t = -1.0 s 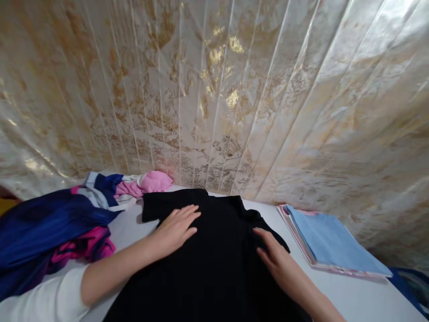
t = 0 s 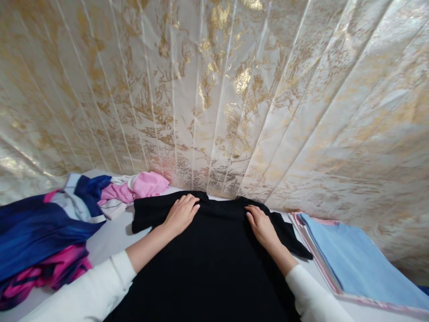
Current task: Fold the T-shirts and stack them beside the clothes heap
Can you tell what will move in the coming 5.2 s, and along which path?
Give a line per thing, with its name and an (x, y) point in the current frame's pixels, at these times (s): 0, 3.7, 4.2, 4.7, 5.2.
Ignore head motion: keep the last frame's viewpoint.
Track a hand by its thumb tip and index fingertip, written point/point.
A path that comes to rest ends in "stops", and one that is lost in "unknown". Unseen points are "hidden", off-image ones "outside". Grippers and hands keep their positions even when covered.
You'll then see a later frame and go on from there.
black T-shirt: (211, 277) (222, 285) (223, 273) (215, 288) (215, 288)
right hand: (249, 215)/(245, 210) (169, 214)/(162, 210) (154, 220)/(155, 215) (232, 303)/(224, 271) outside/(276, 320)

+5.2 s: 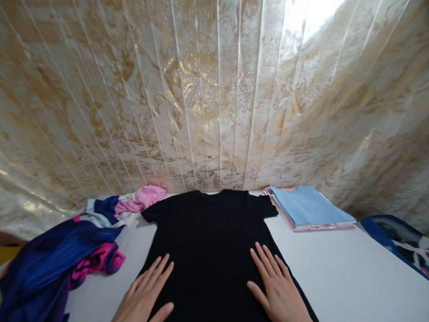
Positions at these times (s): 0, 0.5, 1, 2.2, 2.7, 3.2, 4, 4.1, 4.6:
black T-shirt: (211, 252) (211, 252) (211, 252) (211, 252) (211, 252) (211, 252) (208, 243) (207, 241) (205, 236)
left hand: (167, 296)/(176, 263) (215, 240)/(220, 240) (183, 222)/(182, 227) (180, 219)/(180, 223) (143, 223)/(149, 214) (217, 266)/(225, 241) (256, 221)/(258, 211) (256, 222)/(258, 212) (256, 220)/(256, 210)

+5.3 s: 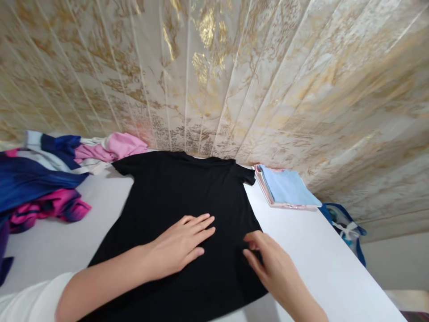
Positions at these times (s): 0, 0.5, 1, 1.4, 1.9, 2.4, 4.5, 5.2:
black T-shirt: (186, 213) (192, 215) (192, 214) (190, 220) (194, 219) (195, 221) (185, 227) (183, 224)
left hand: (203, 248)/(219, 233) (176, 257)/(191, 234) (162, 244)/(176, 224) (142, 265)/(146, 262) (90, 299)/(92, 304) (98, 286)/(103, 291) (117, 298)/(142, 300) (221, 307)/(218, 309)
right hand: (249, 249)/(247, 243) (217, 234)/(216, 213) (207, 232)/(207, 212) (198, 251)/(194, 232) unknown

